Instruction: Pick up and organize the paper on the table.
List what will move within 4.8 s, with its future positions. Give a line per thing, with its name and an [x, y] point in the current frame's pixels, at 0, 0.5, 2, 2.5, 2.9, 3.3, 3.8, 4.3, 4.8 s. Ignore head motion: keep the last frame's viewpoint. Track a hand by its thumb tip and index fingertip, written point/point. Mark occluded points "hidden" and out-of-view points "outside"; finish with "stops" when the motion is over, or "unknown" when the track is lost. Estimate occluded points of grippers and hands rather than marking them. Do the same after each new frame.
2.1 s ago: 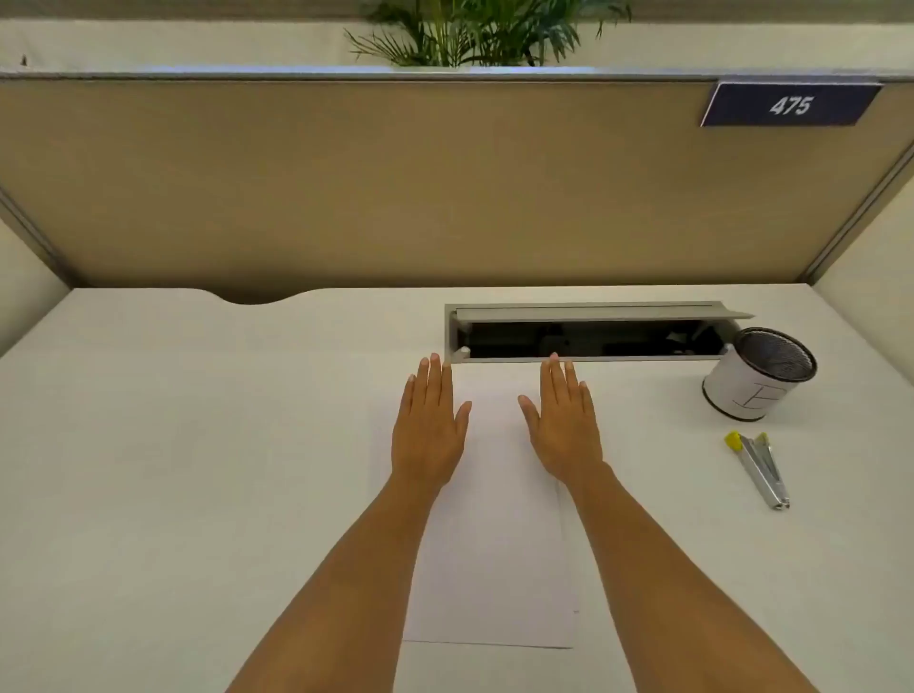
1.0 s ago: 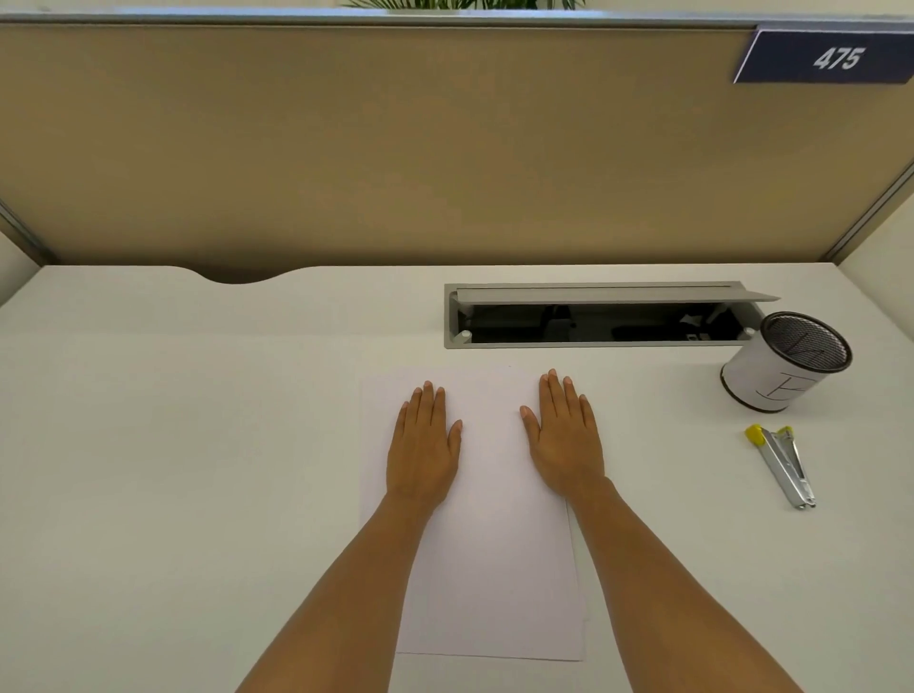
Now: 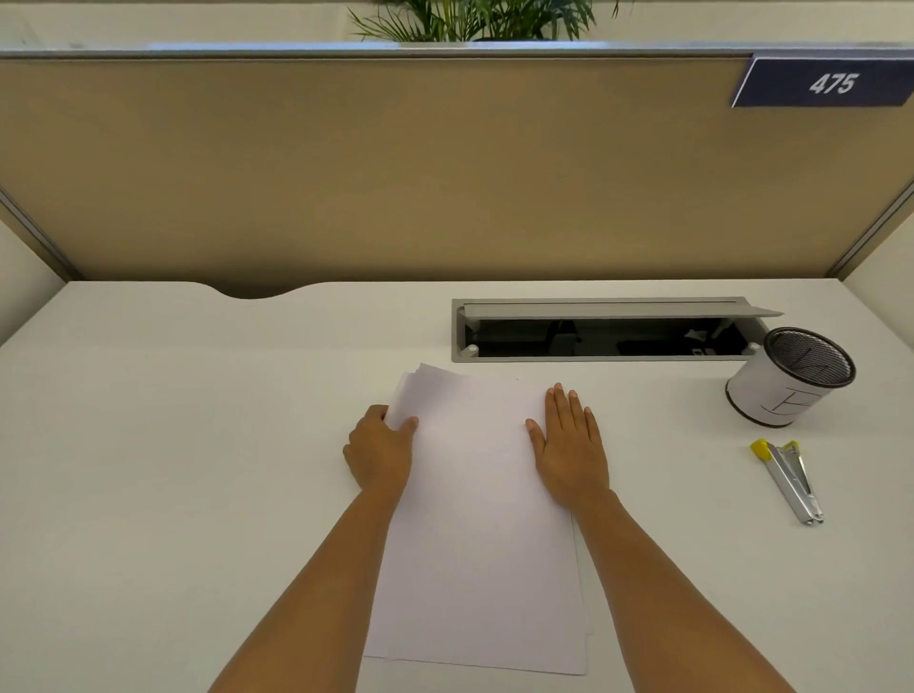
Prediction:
stack of white paper: [478, 512] [465, 494] [526, 380] [513, 291] [537, 342] [524, 348] [515, 347] [510, 377] [524, 366]
left hand: [409, 415]/[389, 418] [399, 387]/[394, 383] [451, 330]/[452, 343] [415, 296]/[413, 284] [375, 337]/[357, 310] [387, 350]/[383, 337] [402, 383]/[402, 363] [395, 396]/[396, 380] [384, 377]/[394, 363]
right hand: [533, 422]/[557, 385] [535, 399]/[585, 366] [573, 400]/[583, 377] [601, 367]/[611, 340] [639, 363]/[647, 335] [634, 366]/[639, 340] [611, 388]/[615, 368] [602, 409]/[611, 386] [622, 387]/[634, 366]

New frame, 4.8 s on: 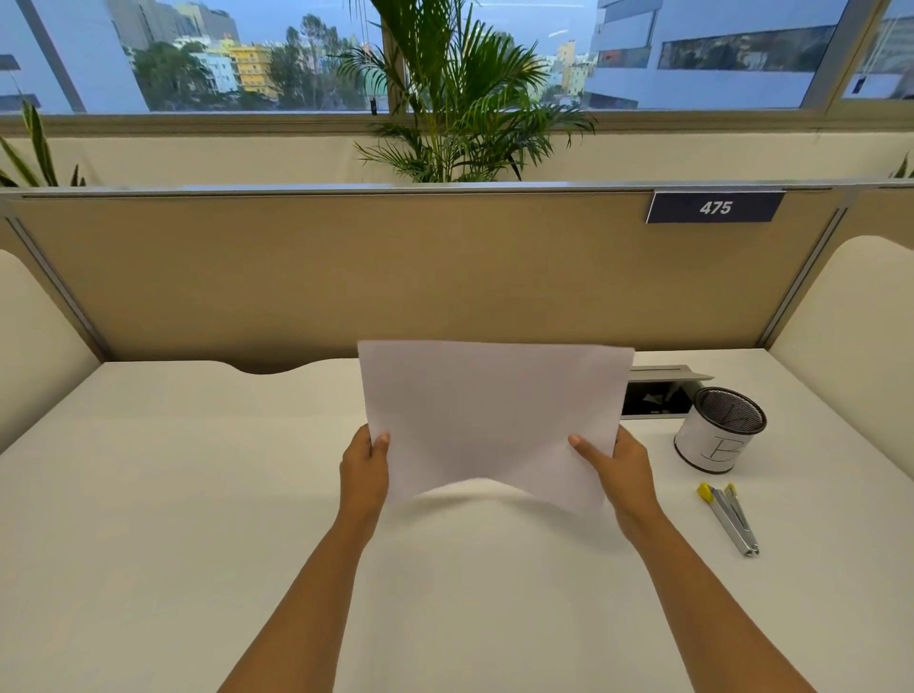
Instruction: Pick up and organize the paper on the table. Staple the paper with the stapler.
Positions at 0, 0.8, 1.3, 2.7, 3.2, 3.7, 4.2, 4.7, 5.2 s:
stack of white paper: [493, 417] [488, 413] [488, 428] [516, 415] [507, 385] [511, 372] [520, 375] stops
silver and yellow stapler: [731, 519] [731, 519] [731, 519] [724, 494] [566, 462] [456, 515] [452, 507] stops
left hand: [382, 431]/[390, 421] [401, 444]/[397, 429] [390, 449]/[394, 443] [432, 434]/[436, 431] [426, 415]/[429, 409] [427, 405]/[429, 399] stops
right hand: [572, 434]/[582, 418] [554, 448]/[564, 434] [566, 447]/[582, 429] [719, 502]/[735, 511] [573, 417]/[534, 436] [451, 465]/[432, 486] [447, 458]/[424, 479] [444, 456]/[424, 477] [443, 452]/[422, 474]

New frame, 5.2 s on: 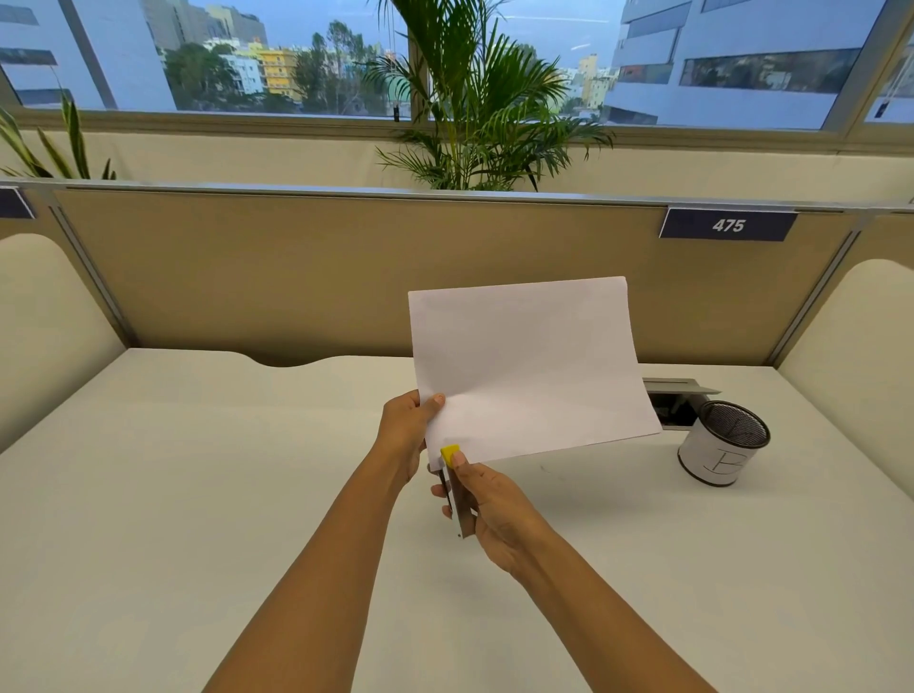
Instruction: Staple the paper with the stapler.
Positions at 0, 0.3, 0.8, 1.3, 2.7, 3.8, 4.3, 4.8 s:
stack of white paper: [530, 372] [527, 371] [527, 369] [529, 371] [529, 425] [521, 434] [482, 417] [428, 428]
silver and yellow stapler: [456, 492] [453, 491] [453, 493] [454, 500] [572, 334] [649, 393] [645, 400] [598, 376]
left hand: [440, 397]/[443, 394] [438, 396]/[440, 394] [440, 395]/[441, 394] [441, 396]/[444, 394] [444, 386]/[447, 397] [428, 307]/[439, 307] [418, 299]/[425, 301] [421, 311]/[425, 316]
right hand: [452, 446]/[431, 467] [452, 447]/[427, 467] [451, 448]/[428, 468] [451, 451]/[432, 469] [546, 328]/[555, 302] [604, 370]/[617, 391] [639, 354]/[628, 366] [617, 337]/[586, 334]

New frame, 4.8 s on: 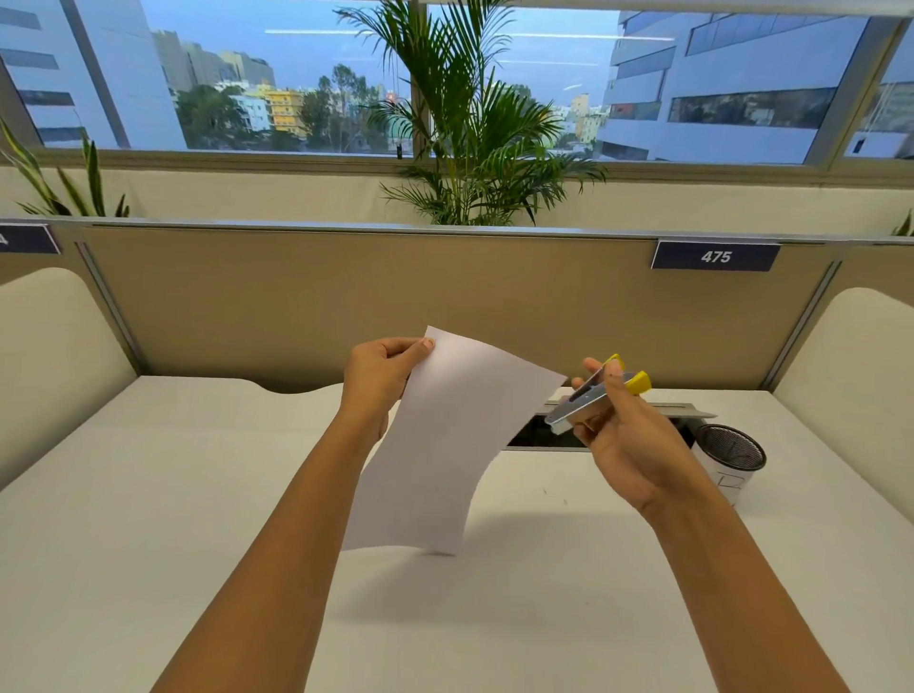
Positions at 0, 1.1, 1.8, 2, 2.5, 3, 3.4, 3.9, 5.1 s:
stack of white paper: [436, 450] [450, 545] [449, 565] [451, 566] [455, 566] [460, 571] [460, 574] [464, 576] [464, 581]
silver and yellow stapler: [594, 399] [539, 435] [523, 461] [529, 463] [526, 467] [541, 459] [540, 457] [537, 454] [545, 462]
left hand: [429, 340]/[433, 344] [474, 405]/[478, 409] [479, 417]/[480, 424] [483, 422]/[485, 426] [485, 423]/[487, 424] [491, 424]/[494, 426] [495, 425]/[497, 426] [499, 426]/[501, 429] [499, 434]/[502, 436]
right hand: [612, 363]/[583, 361] [539, 433]/[545, 424] [533, 452]/[529, 436] [531, 457]/[534, 437] [519, 465]/[527, 441] [528, 464]/[540, 431] [518, 467]/[533, 433] [527, 460]/[541, 432] [529, 462]/[541, 437]

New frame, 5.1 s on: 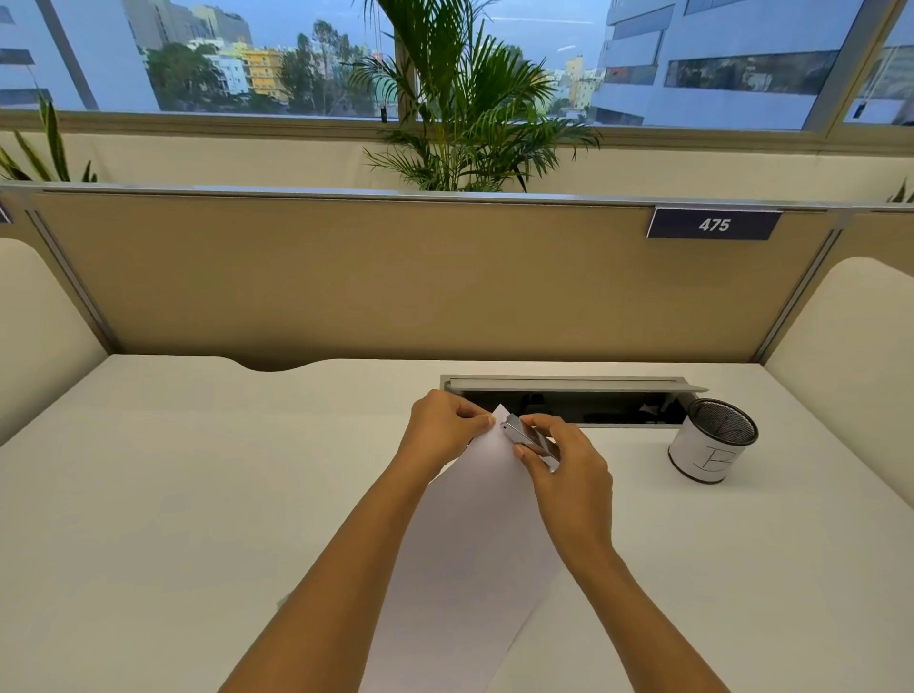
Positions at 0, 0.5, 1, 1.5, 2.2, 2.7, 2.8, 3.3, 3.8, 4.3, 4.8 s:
stack of white paper: [450, 564] [449, 570] [449, 568] [437, 552] [442, 524] [473, 495] [474, 494] [481, 488] stops
silver and yellow stapler: [534, 442] [535, 441] [546, 443] [591, 457] [616, 503] [629, 512] [634, 514] [686, 508] [721, 509] stops
left hand: [487, 413]/[489, 415] [489, 419]/[487, 422] [480, 417]/[484, 420] [452, 401]/[456, 406] [433, 376]/[440, 379] [449, 360]/[459, 362] [450, 360]/[460, 362] [460, 356]/[468, 357] [455, 357]/[459, 354] stops
right hand: [518, 443]/[530, 416] [516, 435]/[531, 413] [535, 433]/[545, 415] [581, 456]/[590, 426] [615, 508]/[612, 496] [638, 507]/[638, 504] [645, 509]/[641, 506] [689, 507]/[696, 506] [720, 517]/[722, 515] [726, 521]/[727, 508] [724, 523]/[728, 508]

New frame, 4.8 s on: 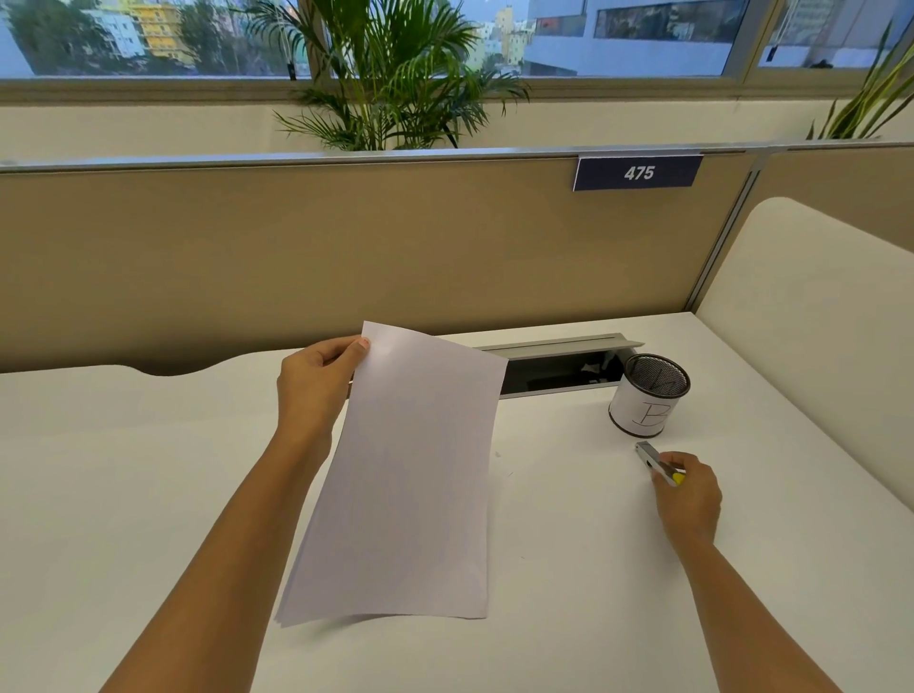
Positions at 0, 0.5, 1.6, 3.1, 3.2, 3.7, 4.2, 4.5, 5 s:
stack of white paper: [406, 479] [409, 476] [406, 463] [377, 477] [376, 480] [377, 480] [372, 485] [369, 487] [356, 490]
silver and yellow stapler: [660, 463] [659, 463] [610, 369] [461, 302] [460, 298] [463, 296] [453, 297] [450, 323] [439, 327]
left hand: [361, 339]/[367, 336] [360, 334]/[369, 334] [356, 318]/[365, 317] [375, 304]/[389, 302] [376, 305]/[390, 304] [379, 309]/[393, 309] [379, 312]/[390, 309] stops
right hand: [662, 475]/[665, 460] [666, 472]/[671, 462] [621, 353]/[616, 344] [411, 316]/[427, 273] [411, 313]/[426, 271] [419, 321]/[441, 268] [438, 280]/[435, 306] [401, 336]/[421, 312] [390, 338]/[407, 312]

